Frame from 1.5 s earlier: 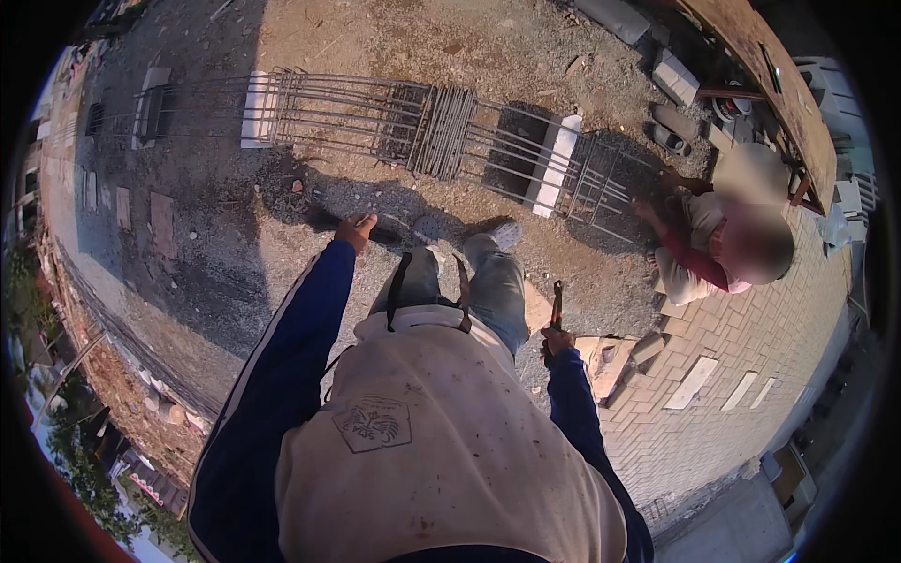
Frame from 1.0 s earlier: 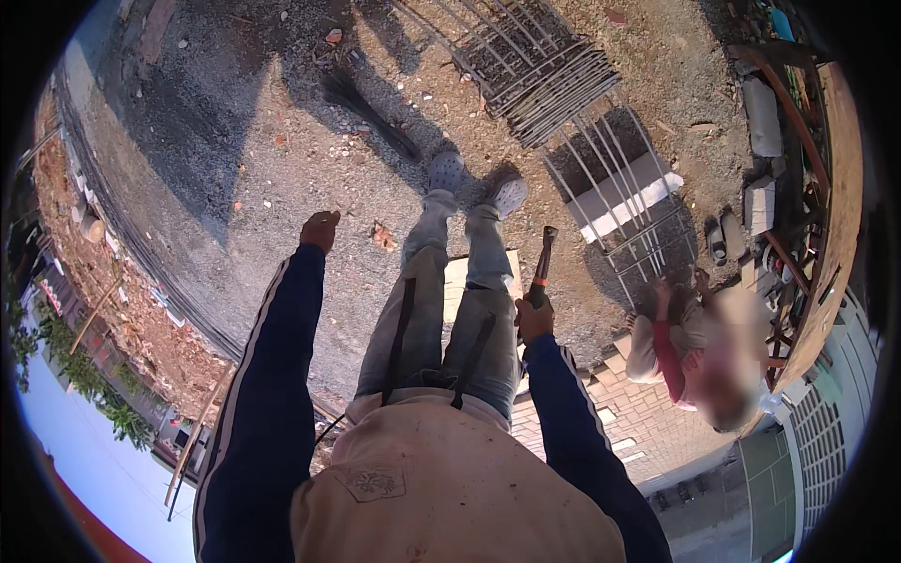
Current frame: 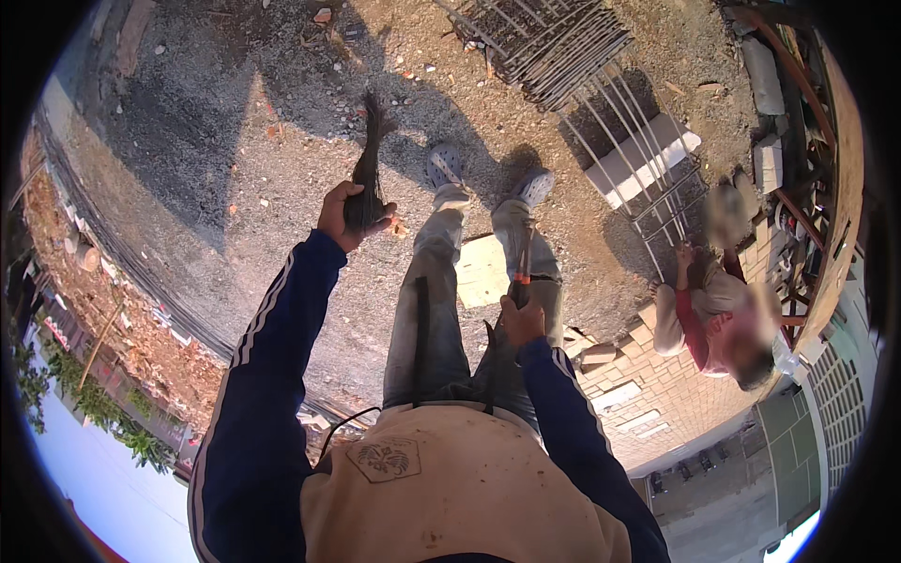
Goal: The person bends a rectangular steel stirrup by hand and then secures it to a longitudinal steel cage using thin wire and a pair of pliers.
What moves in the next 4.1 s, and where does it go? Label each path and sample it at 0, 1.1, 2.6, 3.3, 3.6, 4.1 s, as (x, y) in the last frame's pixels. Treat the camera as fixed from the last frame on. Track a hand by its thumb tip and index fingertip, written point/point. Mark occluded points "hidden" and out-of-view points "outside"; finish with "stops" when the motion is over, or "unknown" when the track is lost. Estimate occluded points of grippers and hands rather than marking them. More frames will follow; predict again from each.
bundle of tie wire: (367, 169) (601, 340) (600, 173) (610, 171) stops
pliers with orange bands: (522, 270) (611, 339) (596, 223) stops
rectangular steel stirrup: (663, 198) (663, 198) (663, 198) (665, 180) (664, 173) (642, 163)
rectangular steel stirrup: (667, 204) (667, 204) (667, 204) (668, 186) (666, 181) (647, 171)
left hand: (360, 190)/(376, 192) (583, 350)/(587, 349) (624, 240)/(630, 213) (624, 232)/(626, 207) stops
right hand: (502, 298)/(511, 298) (606, 351)/(609, 351) (621, 214)/(625, 206) (641, 182)/(649, 181) (636, 169)/(643, 165) (644, 168)/(650, 167)

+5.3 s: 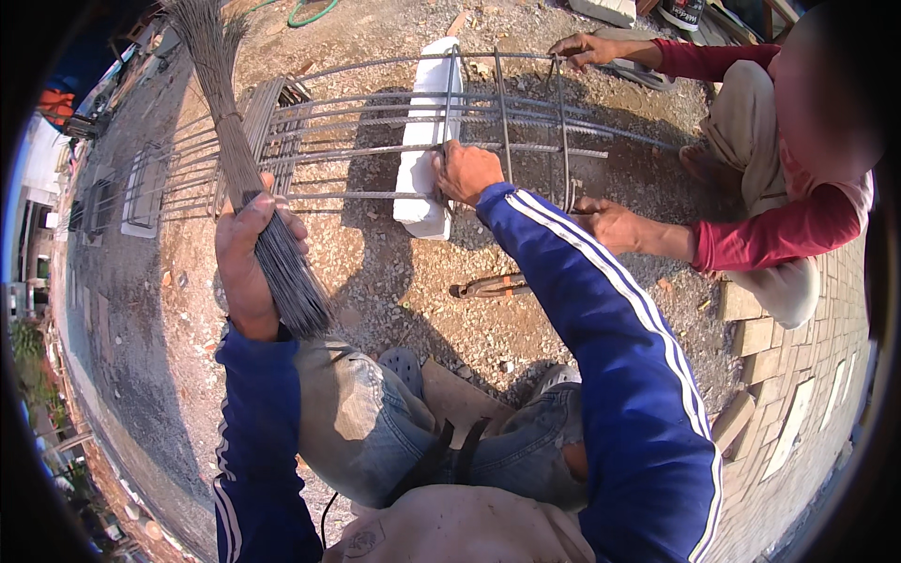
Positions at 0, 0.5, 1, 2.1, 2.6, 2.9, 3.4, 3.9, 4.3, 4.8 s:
bundle of tie wire: (245, 183) (227, 194) (180, 292) (286, 336) (263, 332) stops
rectangular steel stirrup: (446, 129) (440, 124) (442, 130) (443, 129) (437, 117) (433, 128) (473, 131) (464, 117) (457, 89) (399, 117)
left hand: (254, 202)/(271, 179) (236, 201)/(258, 186) (156, 273)/(182, 261) (325, 353)/(300, 358) (354, 345)/(333, 335) (349, 294)/(340, 289) (355, 127)/(376, 116) (344, 83)/(387, 60) (330, 74)/(379, 49) (344, 82)/(386, 59)
right hand: (434, 163)/(455, 159) (424, 188)/(432, 177) (424, 204)/(430, 207) (434, 167)/(439, 178) (418, 168)/(419, 186) (429, 172)/(427, 185) (479, 176)/(487, 192) (454, 185)/(469, 181) (424, 192)/(443, 183) (405, 160)/(427, 144)

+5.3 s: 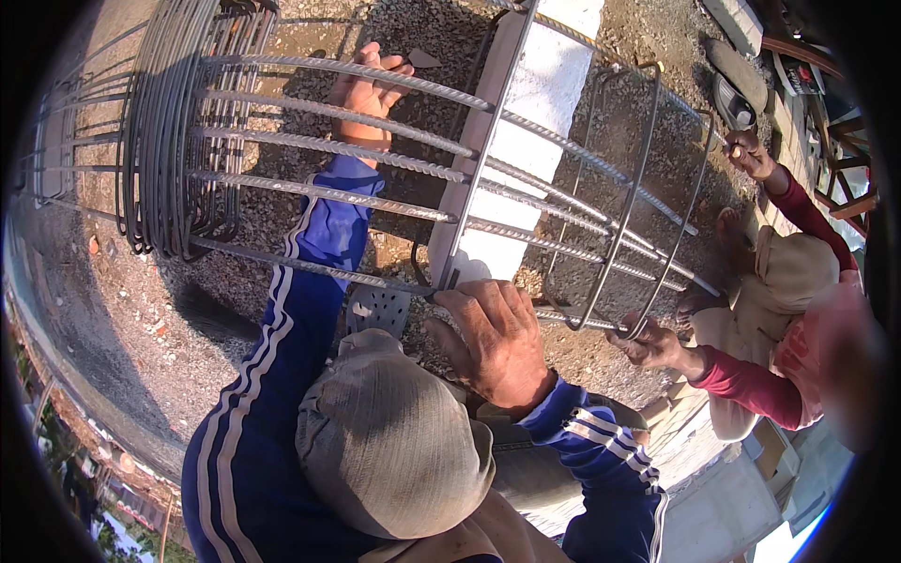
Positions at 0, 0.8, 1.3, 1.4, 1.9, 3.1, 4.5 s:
bundle of tie wire: (217, 318) (217, 318) (217, 318) (217, 318) (217, 318) (256, 304) (198, 546)
rectangular steel stirrup: (481, 155) (423, 141) stops
rectangular steel stirrup: (624, 200) (624, 200) (624, 200) (624, 200) (624, 200) (624, 200) (630, 227)
left hand: (369, 61)/(381, 49) (383, 236)/(389, 224) (344, 322)/(332, 298) (343, 334)/(323, 306) (360, 276)/(351, 234) (304, 310)/(291, 312) outside
right hand: (445, 330)/(456, 293) (421, 270)/(438, 209) (362, 364)/(355, 325) (377, 396)/(368, 364) (617, 413)/(634, 335) (441, 385)/(440, 358) (586, 268)/(619, 231)

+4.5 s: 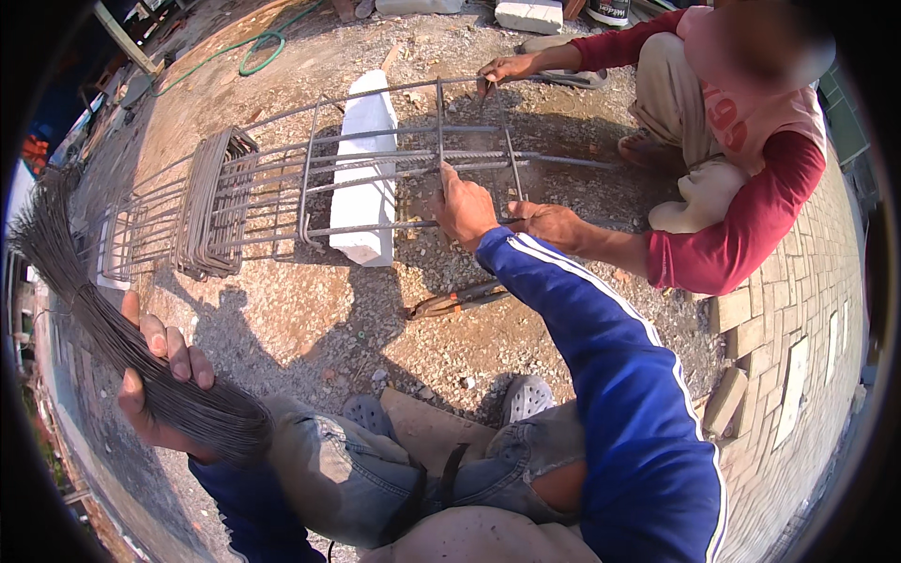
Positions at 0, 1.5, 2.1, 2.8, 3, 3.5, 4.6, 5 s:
bundle of tie wire: (115, 335) (149, 380) (119, 375) (244, 368) (241, 369) (241, 363) stops
rectangular steel stirrup: (441, 152) (414, 160) stops
left hand: (131, 377)/(137, 290) (121, 358)/(173, 316) (101, 357)/(136, 341) (296, 407)/(304, 409) (298, 407)/(306, 409) (305, 397)/(312, 399) (326, 386)/(332, 387) (330, 385)/(336, 386)
right hand: (439, 199)/(450, 166) (383, 254)/(383, 205) (344, 278)/(342, 236) (431, 214)/(448, 164) (488, 180)/(523, 141) (612, 131)/(599, 140) (584, 143)/(566, 155) (568, 141)/(550, 146)

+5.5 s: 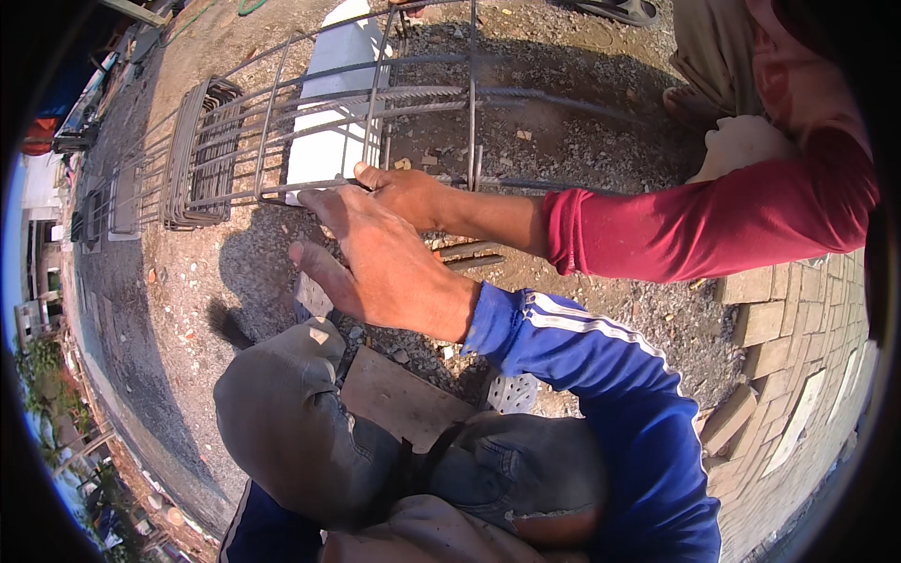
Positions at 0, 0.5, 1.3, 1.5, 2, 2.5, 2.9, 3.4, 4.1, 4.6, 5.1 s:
bundle of tie wire: (229, 328) (160, 402) (119, 375) (115, 385) (99, 362) (114, 320) (122, 342) (114, 338) (155, 326) (167, 370) (167, 370)
thin tie wire strand: hidden hidden hidden hidden hidden hidden (163, 346) (134, 330) (108, 391) hidden (98, 267)
left hand: (305, 352)/(313, 350) (164, 395)/(170, 378) (105, 367)/(114, 314) (103, 360)/(105, 324) (96, 379)/(96, 312) (104, 318)/(113, 282) (103, 331)/(114, 299) (104, 334)/(111, 306) (139, 314)/(148, 314) (108, 259)/(127, 216) (41, 274)/(44, 232)
right hand: (303, 257)/(316, 196) (287, 377)/(281, 340) (561, 229)/(607, 198) (559, 223)/(604, 193) (474, 269)/(479, 244) (166, 378)/(163, 358) (174, 354)/(182, 350) (153, 342)/(159, 337) (112, 421)/(149, 428) (35, 307)/(37, 281) (193, 304)/(210, 283)

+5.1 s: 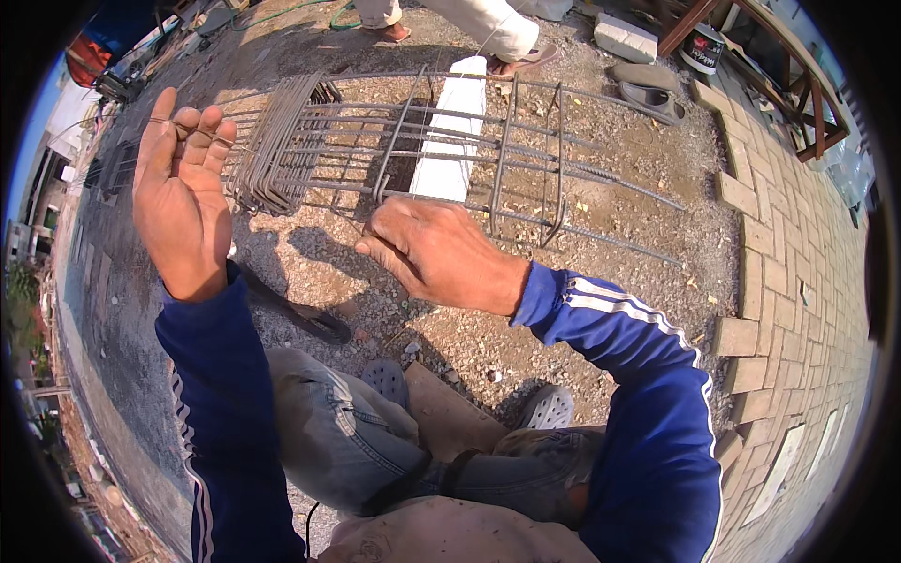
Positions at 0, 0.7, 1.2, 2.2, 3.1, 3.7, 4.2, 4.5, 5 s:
pliers with orange bands: (503, 296) (503, 296) (503, 296) (503, 296) (363, 310) (503, 297) stops
thin tie wire strand: (260, 166) (359, 142) (396, 127) (382, 136) (295, 241) (278, 179) (329, 177) (389, 142) (329, 199)
left hand: (159, 130)/(177, 94) (207, 96)/(143, 123) (330, 113)/(238, 81) (345, 106)/(291, 63) (191, 153)/(214, 128) (250, 148)/(276, 137) (252, 133)/(271, 125) (316, 103)/(342, 99) (217, 115)/(229, 102)
right hand: (367, 252)/(388, 239) (544, 194)/(543, 188) (451, 150)/(455, 148) (416, 147)/(424, 168) (350, 318)/(351, 314) (383, 347)/(381, 342) (408, 196)/(415, 198) (430, 161)/(429, 159) (439, 300)/(442, 301)

